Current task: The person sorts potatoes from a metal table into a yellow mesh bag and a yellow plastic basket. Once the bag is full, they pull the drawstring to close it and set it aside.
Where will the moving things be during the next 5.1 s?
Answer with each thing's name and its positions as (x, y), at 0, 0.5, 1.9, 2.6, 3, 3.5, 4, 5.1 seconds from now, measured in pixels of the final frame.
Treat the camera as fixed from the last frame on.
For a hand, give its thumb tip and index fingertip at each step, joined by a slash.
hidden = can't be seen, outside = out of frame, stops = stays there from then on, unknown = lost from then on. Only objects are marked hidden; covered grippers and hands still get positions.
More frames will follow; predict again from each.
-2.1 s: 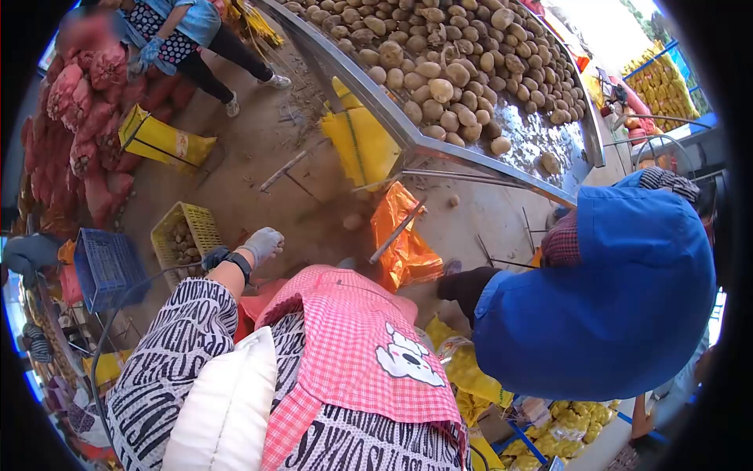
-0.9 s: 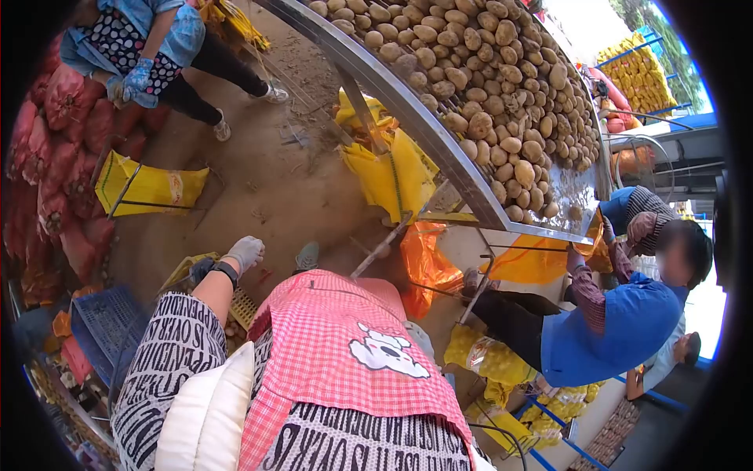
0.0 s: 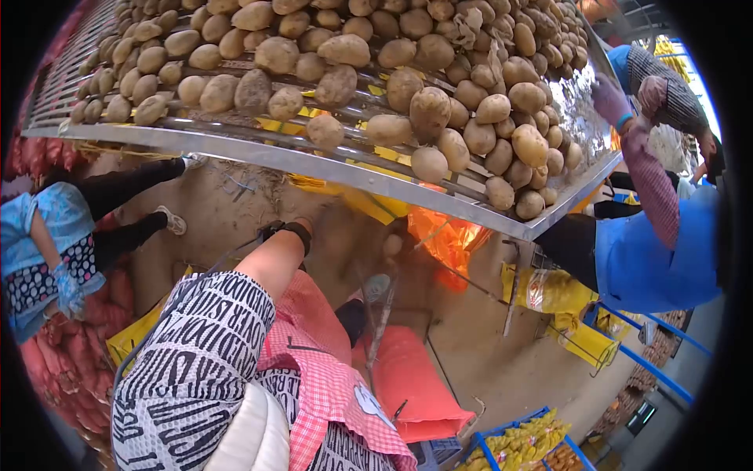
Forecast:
yellow mesh bag: (367, 203) (382, 215) (386, 235) (428, 376) (421, 367) (451, 381) (441, 370) (439, 321)
left hand: (338, 196)/(338, 198) (362, 183)/(367, 185) (367, 266)/(373, 254) (379, 267)/(378, 258) (459, 375)/(493, 371) (489, 375)/(495, 371) (476, 364)/(482, 358) (477, 284)/(481, 284)
right hand: (365, 367)/(359, 365) (338, 354)/(336, 349) (415, 275)/(436, 254) (454, 438)/(448, 444) (442, 371)/(444, 377) (482, 391)/(484, 385) (462, 390)/(460, 383) (469, 352)/(471, 350)

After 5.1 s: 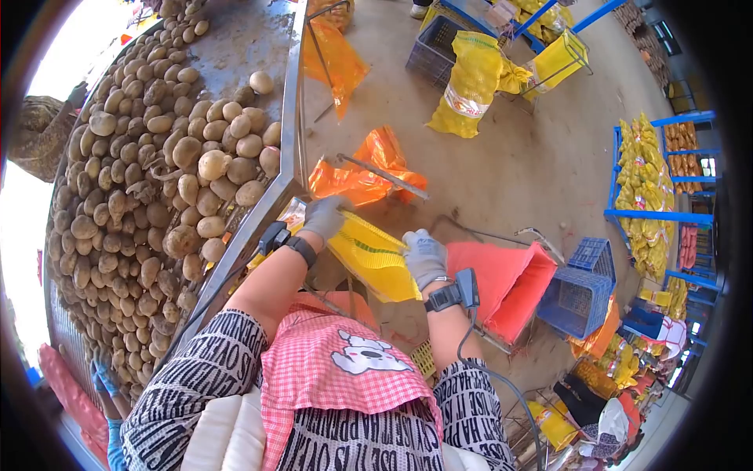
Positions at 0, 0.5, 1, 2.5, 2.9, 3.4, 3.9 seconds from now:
yellow mesh bag: (374, 256) (382, 216) (380, 212) (388, 249) (383, 253) (382, 247) (379, 242)
left hand: (345, 215)/(350, 209) (353, 170)/(359, 165) (349, 181)/(348, 178) (361, 254)/(350, 256) (356, 260)/(351, 260) (362, 255)/(350, 251) (327, 261)/(327, 259)
right hand: (404, 249)/(406, 245) (428, 209)/(432, 190) (425, 208)/(419, 195) (415, 295)/(417, 304) (413, 297)/(412, 300) (410, 298)/(406, 295) (408, 297)/(405, 296)

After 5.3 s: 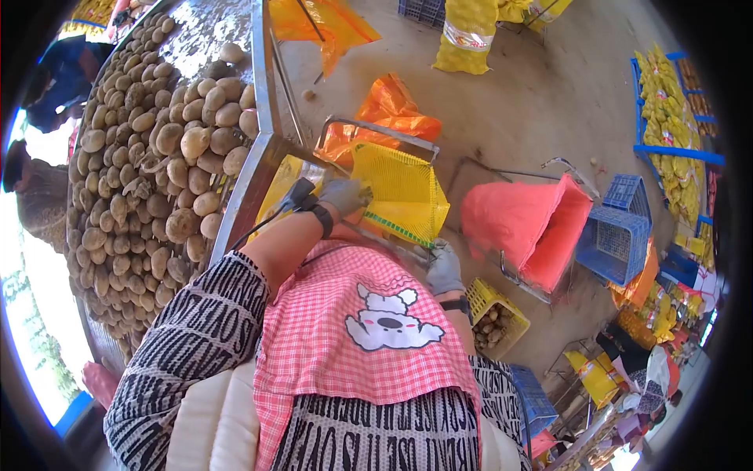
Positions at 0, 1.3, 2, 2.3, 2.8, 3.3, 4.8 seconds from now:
yellow mesh bag: (400, 192) (296, 244) stops
small handful of potatoes: hidden (194, 214) (173, 242) (162, 301) (155, 269) (139, 310) hidden
round pale potato: (195, 142) (205, 130) (215, 128) (178, 134) (161, 132) (319, 180) hidden
left hand: (370, 203)/(359, 195) (185, 225)/(185, 209) (181, 254)/(165, 237) (167, 314)/(161, 289) (164, 281)/(150, 265) (146, 309)/(136, 303) (197, 298)/(206, 291)
right hand: (434, 246)/(432, 240) (194, 154)/(182, 124) (196, 131)/(206, 135) (156, 149)/(158, 123) (129, 122)/(128, 138) (302, 153)/(290, 166) (258, 196)/(260, 200)

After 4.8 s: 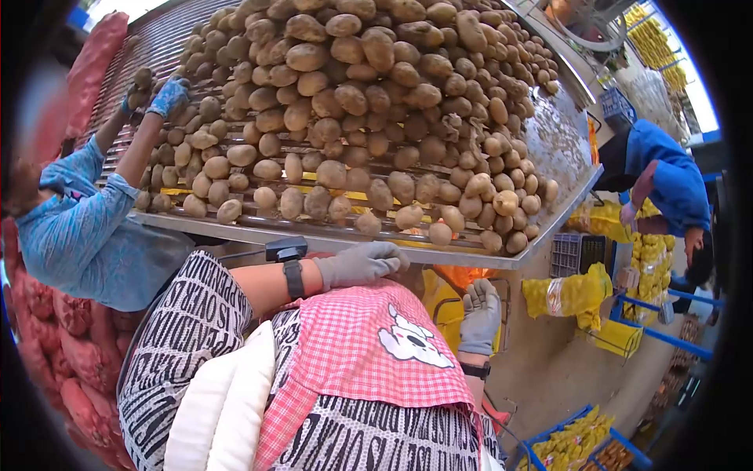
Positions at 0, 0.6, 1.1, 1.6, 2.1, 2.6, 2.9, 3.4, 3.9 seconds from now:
pair of brown potatoes: hidden hidden (335, 185) (298, 171) (263, 162) (197, 184) (207, 201) (337, 212) (489, 349)
pair of round potatoes: hidden hidden hidden hidden hidden (252, 132) (253, 131) (452, 276) (488, 348)
left hand: (400, 261)/(406, 266) (300, 213)/(302, 190) (208, 162)/(197, 152) (219, 174)/(223, 157) (250, 168)/(248, 148) (183, 177)/(217, 170) (187, 191)/(225, 179) (323, 175)/(373, 197) (513, 339)/(503, 337)
right hand: (495, 290)/(483, 282) (330, 191)/(310, 167) (343, 204)/(328, 167) (303, 135)/(288, 148) (281, 144)/(281, 134) (262, 131)/(262, 125) (262, 125)/(262, 121) (476, 280)/(456, 245) (494, 370)/(487, 358)

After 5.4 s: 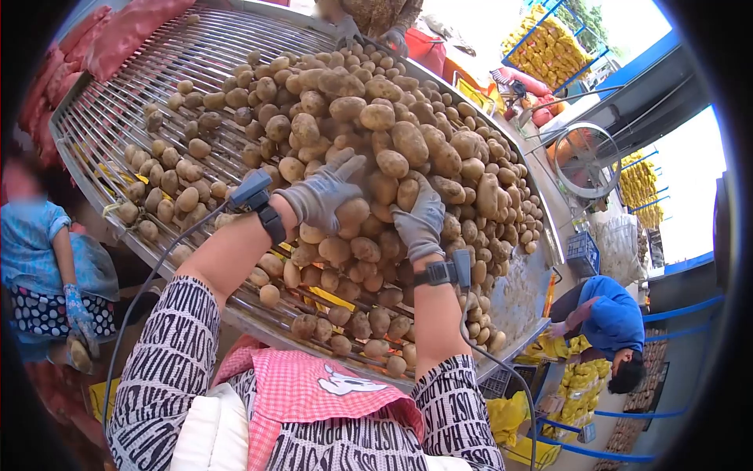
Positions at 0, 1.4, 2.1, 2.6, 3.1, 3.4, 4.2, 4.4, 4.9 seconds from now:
handful of large potatoes: (382, 200) (403, 258) outside hidden hidden hidden hidden hidden hidden
pair of large potatoes: hidden hidden hidden hidden hidden (365, 140) (378, 111) (400, 117) (408, 196)
pair of muddy potatoes: hidden hidden hidden hidden hidden (422, 204) (445, 195) (441, 163) (451, 232)
left hand: (335, 219)/(361, 186) (361, 220)/(403, 218) (483, 467)/outside (421, 436)/(415, 437) (382, 301)/(386, 301) (363, 159)/(361, 137) (383, 102)/(389, 112) (412, 103)/(414, 119) (386, 175)/(427, 199)
right hand: (394, 207)/(422, 178) (449, 289)/(436, 243) outside (427, 462)/(423, 451) (412, 296)/(419, 281) (410, 210)/(427, 188) (446, 191)/(439, 193) (452, 165)/(440, 159) (479, 233)/(443, 201)

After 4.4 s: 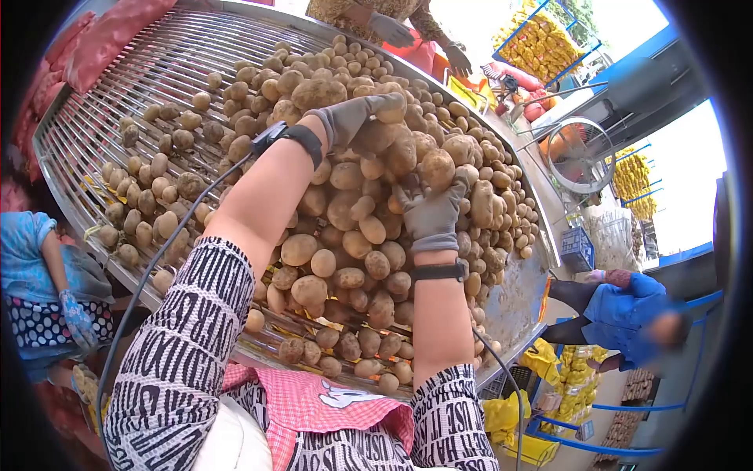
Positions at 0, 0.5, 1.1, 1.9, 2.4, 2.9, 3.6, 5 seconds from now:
pair of large potatoes: (384, 118) (393, 222) (446, 432) hidden hidden hidden hidden hidden
pair of muddy potatoes: (433, 171) (445, 252) (415, 464) hidden hidden hidden hidden hidden
oval tan potato: hidden hidden hidden hidden hidden (353, 252) (337, 285) (309, 279)
small brown potato: hidden hidden hidden hidden hidden (400, 204) (396, 291) (384, 229)
left hand: (398, 102)/(400, 120) (364, 198)/(416, 222) (440, 442)/(450, 432) (399, 400)/(401, 397) (313, 331)/(320, 326) (353, 263)/(361, 245) (346, 300)/(339, 271) (319, 299)/(315, 269)
right hand: (445, 173)/(431, 165) (476, 252)/(436, 217) (438, 470)/(429, 446) (454, 411)/(451, 404) (386, 267)/(396, 245) (398, 215)/(405, 196) (388, 303)/(399, 281) (385, 248)/(392, 214)

